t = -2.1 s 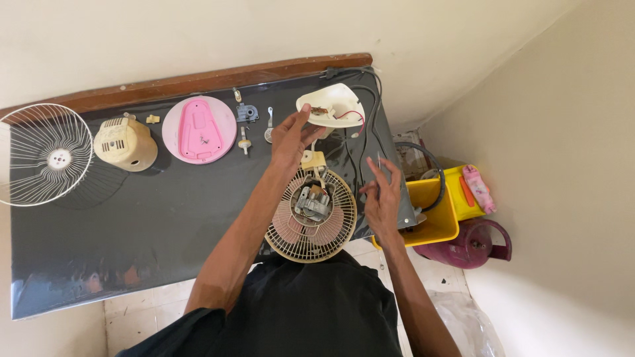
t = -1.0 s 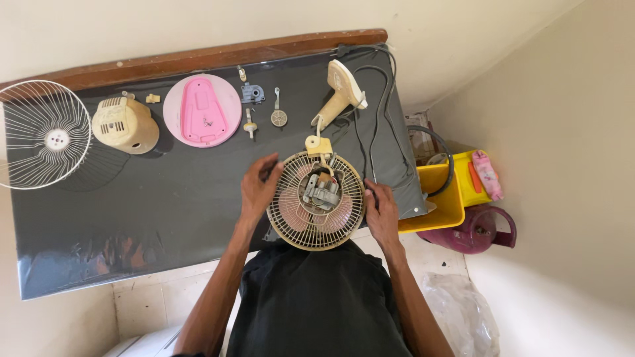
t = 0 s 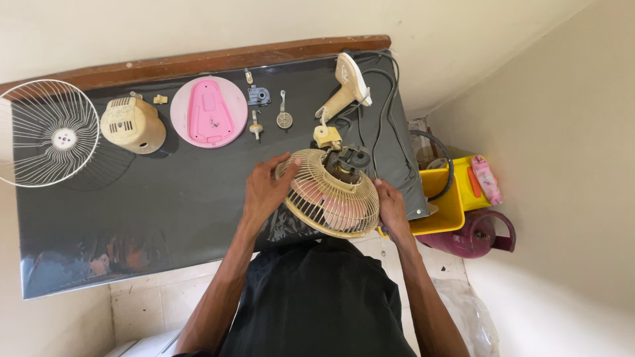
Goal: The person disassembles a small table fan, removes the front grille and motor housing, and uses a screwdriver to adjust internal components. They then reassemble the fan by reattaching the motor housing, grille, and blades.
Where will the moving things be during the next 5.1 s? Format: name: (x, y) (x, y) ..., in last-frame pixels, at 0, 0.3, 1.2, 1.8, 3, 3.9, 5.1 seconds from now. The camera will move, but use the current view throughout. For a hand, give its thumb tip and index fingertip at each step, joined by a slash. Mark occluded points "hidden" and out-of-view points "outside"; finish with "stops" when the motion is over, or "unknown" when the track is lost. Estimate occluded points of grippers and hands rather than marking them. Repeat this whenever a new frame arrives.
fan head with cream grille, motor and pink blades: (330, 192) (330, 189) (328, 176) (344, 180) (343, 180) (334, 169) (332, 169)
screwdriver: (378, 217) (379, 234) (354, 246) (351, 246) (377, 225) (371, 216) (364, 209)
left hand: (297, 164)/(286, 156) (295, 154)/(287, 145) (308, 134)/(296, 108) (352, 135)/(325, 110) (339, 165)/(328, 130) (321, 152)/(331, 147) (321, 148)/(328, 155)
right hand: (380, 181)/(365, 184) (375, 188)/(362, 197) (353, 203)/(338, 209) (348, 210)/(343, 216) (379, 197)/(376, 178) (368, 194)/(368, 175) (366, 194)/(369, 176)

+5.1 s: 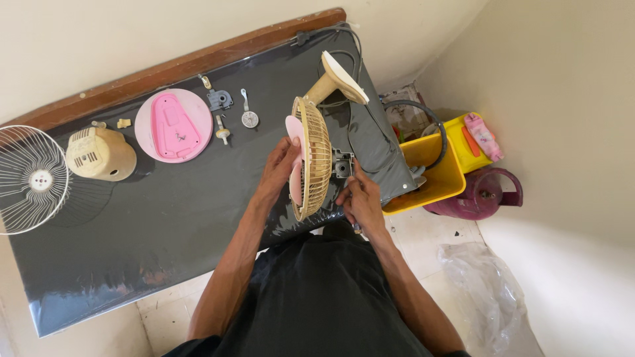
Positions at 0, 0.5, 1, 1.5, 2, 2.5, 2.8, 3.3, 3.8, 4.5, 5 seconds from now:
fan head with cream grille, motor and pink blades: (313, 159) (311, 159) (308, 159) (309, 156) (306, 152) (302, 152) (295, 150) (271, 144) (269, 149) (266, 148) (259, 164)
screwdriver: (353, 193) (357, 192) (359, 182) (356, 188) (361, 197) (358, 198) (351, 193) (341, 168) (342, 158) (341, 153) (344, 166)
left hand: (295, 140)/(306, 146) (292, 142)/(304, 145) (292, 144)/(303, 138) (296, 143)/(300, 145) (292, 136)/(301, 139) (288, 137)/(298, 141) (281, 136)/(293, 136) (261, 146)/(271, 143) (260, 140)/(269, 136) (255, 135)/(264, 129) (249, 149)/(258, 142)
right hand: (352, 178)/(354, 158) (353, 177)/(352, 157) (353, 170)/(348, 158) (349, 172)/(347, 156) (356, 185)/(351, 161) (350, 183)/(348, 163) (337, 177)/(336, 162) (323, 170)/(325, 158) (321, 159)/(324, 152) (327, 158)/(321, 146) (339, 171)/(334, 158)

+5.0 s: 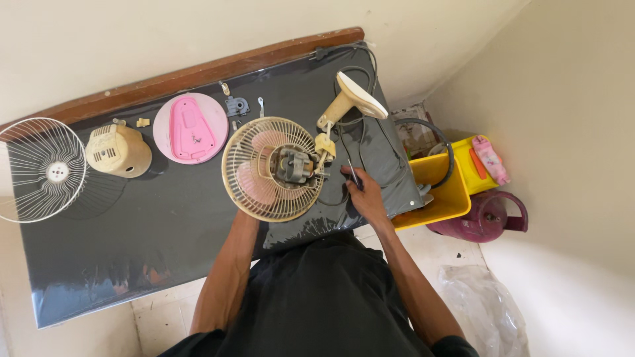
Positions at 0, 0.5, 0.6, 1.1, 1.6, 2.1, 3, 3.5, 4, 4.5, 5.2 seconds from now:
fan head with cream grille, motor and pink blades: (274, 169) (276, 184) (276, 184) (275, 182) (276, 180) (276, 181) (281, 176) (280, 181) stops
cream fan stand: (353, 98) (353, 98) (353, 98) (353, 98) (355, 107) (354, 106) (365, 104) stops
screwdriver: (354, 177) (362, 174) (361, 173) (360, 169) (344, 130) (346, 131) (363, 170) stops
left hand: (266, 154)/(274, 147) (253, 176)/(267, 164) (256, 173)/(266, 162) (255, 172)/(268, 162) (258, 180)/(266, 165) (257, 179)/(268, 164) (258, 172)/(270, 158) (259, 173)/(269, 162) (254, 173)/(264, 160) (258, 175)/(268, 160) (258, 176)/(268, 161)
right hand: (349, 181)/(345, 168) (354, 178)/(348, 170) (353, 176)/(347, 170) (349, 172)/(347, 166) (322, 132)/(331, 137) (323, 131)/(334, 128) (352, 173)/(348, 168) stops

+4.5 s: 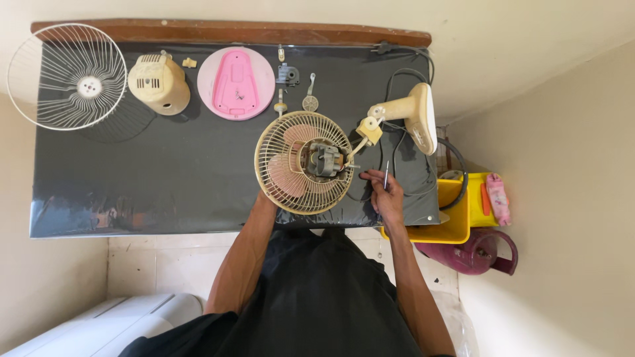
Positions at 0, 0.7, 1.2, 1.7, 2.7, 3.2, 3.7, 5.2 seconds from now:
fan head with cream grille, motor and pink blades: (305, 162) (305, 164) (309, 167) (311, 170) (318, 177) (316, 176) (314, 169) (316, 164)
screwdriver: (386, 178) (386, 179) (371, 170) (371, 169) (364, 183) (364, 178) (365, 176) (380, 163)
left hand: (286, 152)/(299, 140) (287, 153)/(300, 141) (291, 161)/(286, 136) (276, 160)/(271, 129) (337, 197)/(328, 152) (324, 193)/(328, 157) (318, 186)/(330, 150) (322, 176)/(335, 143)
right hand: (376, 179)/(370, 172) (376, 179)/(370, 173) (367, 168)/(362, 164) (362, 166)/(363, 166) (359, 180)/(356, 159) (355, 178)/(351, 163) (356, 177)/(352, 161) (369, 164)/(363, 155)

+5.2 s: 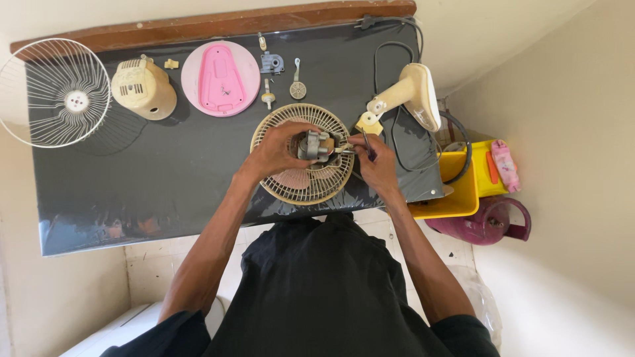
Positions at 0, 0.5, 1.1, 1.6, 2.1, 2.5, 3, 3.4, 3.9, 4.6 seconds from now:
fan head with cream grille, motor and pink blades: (303, 154) (300, 157) (300, 160) (294, 168) stops
cream fan stand: (412, 95) (412, 95) (409, 96) (413, 86) (407, 82) (415, 83) (388, 88) (382, 83) (386, 86) (386, 86)
screwdriver: (368, 146) (384, 152) (435, 115) (439, 112) (433, 101) (440, 100) (416, 101) (413, 113) (419, 131) (384, 154)
left hand: (309, 165)/(318, 130) (307, 175)/(306, 137) (307, 177)/(304, 142) (303, 185)/(297, 154) (298, 188)/(291, 159) (300, 186)/(291, 157) (303, 185)/(290, 157) (295, 196)/(270, 150) (284, 181)/(270, 149) (252, 164)/(239, 147)
right hand: (357, 148)/(350, 139) (372, 150)/(366, 142) (414, 121)/(436, 106) (419, 109)/(435, 107) (412, 96)/(431, 94) (419, 97)/(437, 99) (394, 100)/(412, 96) (395, 108)/(407, 97) (401, 127)/(409, 119) (382, 162)/(379, 146)

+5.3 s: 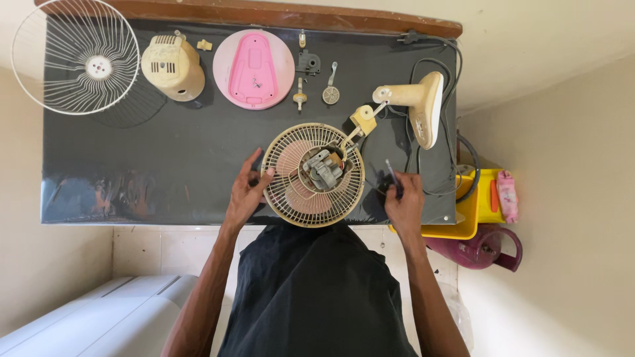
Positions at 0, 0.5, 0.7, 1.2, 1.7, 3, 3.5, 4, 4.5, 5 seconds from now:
fan head with cream grille, motor and pink blades: (313, 175) (313, 175) (313, 175) (313, 175) (313, 175) (330, 183) (358, 169) (359, 169) (365, 175) (364, 175)
screwdriver: (394, 178) (398, 177) (400, 174) (386, 167) (394, 171) hidden hidden hidden hidden hidden
left hand: (271, 171)/(258, 151) (272, 170)/(266, 152) (272, 169)/(264, 151) (313, 180)/(308, 149) (363, 187)/(369, 166) (293, 196)/(293, 142) (332, 154)/(330, 136) (332, 156)/(327, 139) (335, 161)/(338, 147) (335, 162)/(337, 148)
right hand: (395, 187)/(395, 173) (397, 188)/(401, 169) (396, 183)/(403, 167) (383, 176)/(389, 163) (379, 200)/(390, 180) (372, 162)/(375, 139) (383, 144)/(368, 135) (465, 181)/(450, 182) (359, 192)/(368, 184) (358, 198)/(362, 180)

